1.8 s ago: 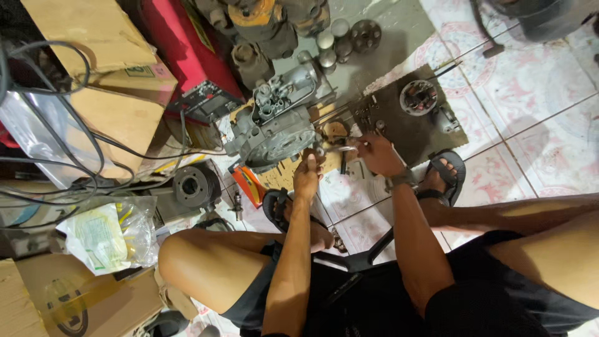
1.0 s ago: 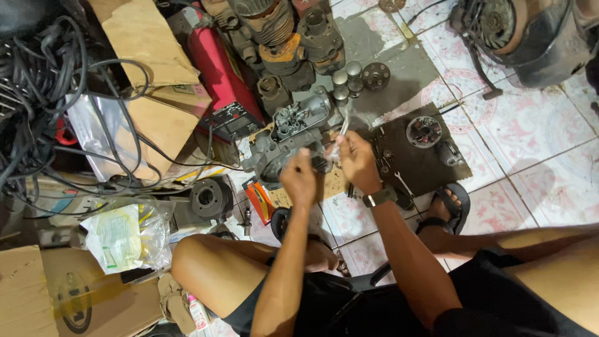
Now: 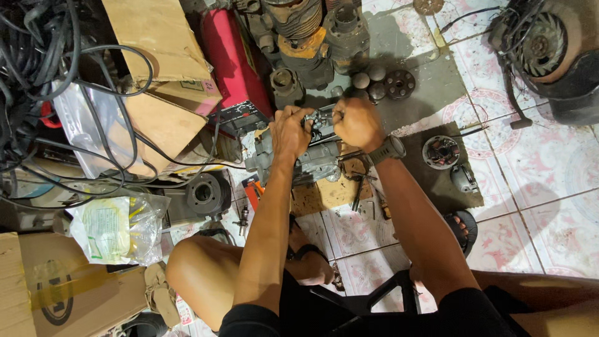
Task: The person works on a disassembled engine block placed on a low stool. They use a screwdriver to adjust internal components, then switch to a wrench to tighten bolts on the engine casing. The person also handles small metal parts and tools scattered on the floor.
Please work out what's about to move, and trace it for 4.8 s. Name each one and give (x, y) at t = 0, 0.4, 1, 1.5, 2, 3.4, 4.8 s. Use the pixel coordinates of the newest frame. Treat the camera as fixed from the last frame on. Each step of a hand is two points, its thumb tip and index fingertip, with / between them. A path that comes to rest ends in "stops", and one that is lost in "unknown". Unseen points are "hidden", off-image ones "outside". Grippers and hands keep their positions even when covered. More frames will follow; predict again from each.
right hand: (335, 114)/(335, 114) (329, 108)/(333, 111) (328, 120)/(336, 120) (327, 130)/(333, 135) (326, 135)/(327, 137) (334, 105)/(340, 113) (330, 145)/(329, 136)

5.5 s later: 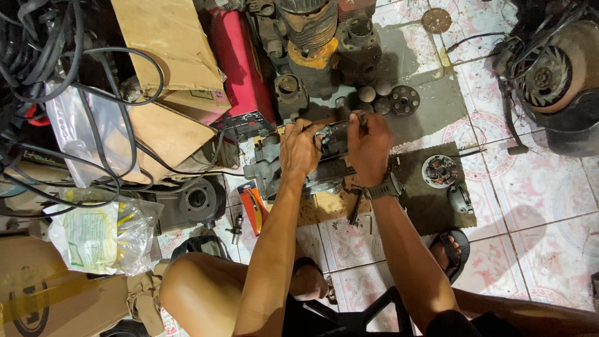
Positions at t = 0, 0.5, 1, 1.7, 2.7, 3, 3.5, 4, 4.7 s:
metal socket wrench: (341, 123) (338, 120) (338, 149) (343, 136) (343, 150) (344, 136) (339, 123) (340, 146) (345, 129)
right hand: (358, 112)/(357, 118) (344, 109)/(342, 113) (345, 159)/(342, 153) (353, 134)/(354, 131) (351, 162)/(350, 159) (360, 138)/(360, 134) (345, 123)/(350, 132) (347, 157)/(348, 152) (365, 137)/(365, 134)

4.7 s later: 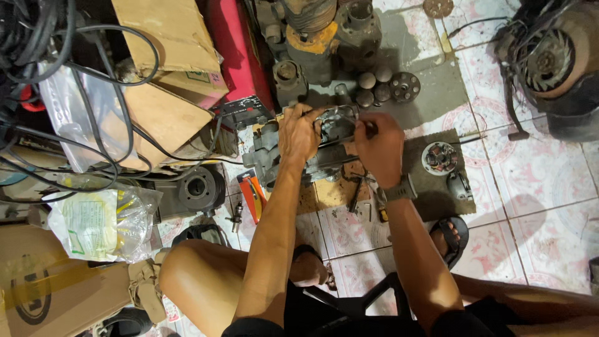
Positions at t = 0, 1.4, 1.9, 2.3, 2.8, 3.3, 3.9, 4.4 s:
metal socket wrench: (343, 111) (345, 130) (342, 109) (336, 105) (338, 131) (342, 112) (335, 108) (340, 130)
right hand: (364, 119)/(364, 116) (358, 141)/(358, 138) (356, 110)/(354, 108) (343, 100)/(346, 102) (348, 143)/(348, 138) (356, 114)/(358, 110) (342, 103)/(348, 97) (350, 144)/(354, 143)

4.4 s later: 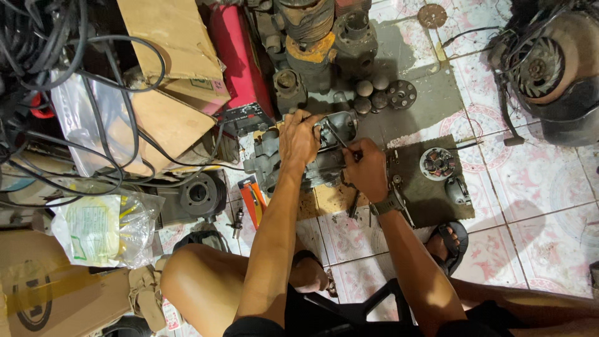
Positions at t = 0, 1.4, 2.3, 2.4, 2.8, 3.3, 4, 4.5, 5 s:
metal socket wrench: (338, 136) (337, 136) (336, 114) (335, 114) (338, 136) (339, 124) (336, 133) (340, 122) (332, 113)
right hand: (348, 149)/(352, 148) (345, 147)/(348, 146) (347, 111)/(351, 108) (342, 108)/(348, 104) (348, 147)/(347, 141) (353, 126)/(350, 123) (347, 142)/(347, 142) (356, 131)/(353, 127) (341, 107)/(345, 113)

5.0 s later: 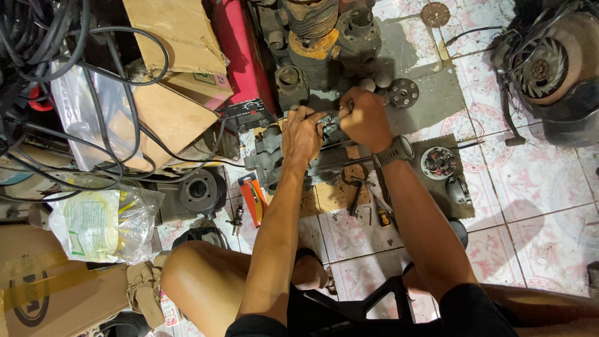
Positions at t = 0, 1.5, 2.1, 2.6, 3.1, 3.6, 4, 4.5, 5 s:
metal socket wrench: (336, 110) (339, 114) (340, 120) (342, 118) (336, 113) (338, 127) (341, 116) (335, 113) (340, 129)
right hand: (345, 104)/(350, 111) (351, 118)/(349, 122) (346, 130)/(346, 134) (360, 127)/(356, 123) (348, 117)/(353, 125) (347, 137)/(349, 140) (353, 129)/(353, 127) (345, 111)/(352, 117) (352, 137)/(353, 141)

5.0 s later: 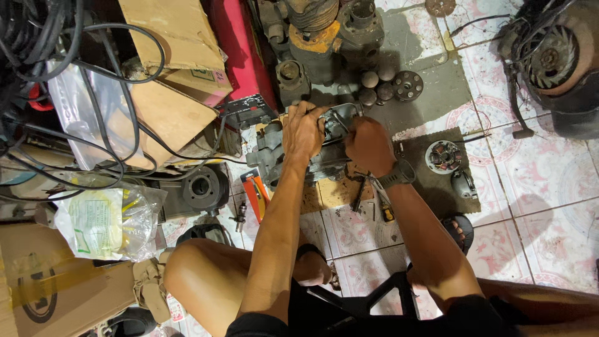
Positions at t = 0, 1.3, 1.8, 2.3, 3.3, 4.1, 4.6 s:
metal socket wrench: (342, 124) (337, 107) (344, 115) (336, 108) (338, 110) (331, 109) (344, 118)
right hand: (354, 132)/(355, 136) (343, 124)/(349, 130) (361, 124)/(362, 128) (347, 109)/(354, 119) (351, 118)/(357, 125) (336, 105)/(350, 113) (353, 133)/(355, 131)

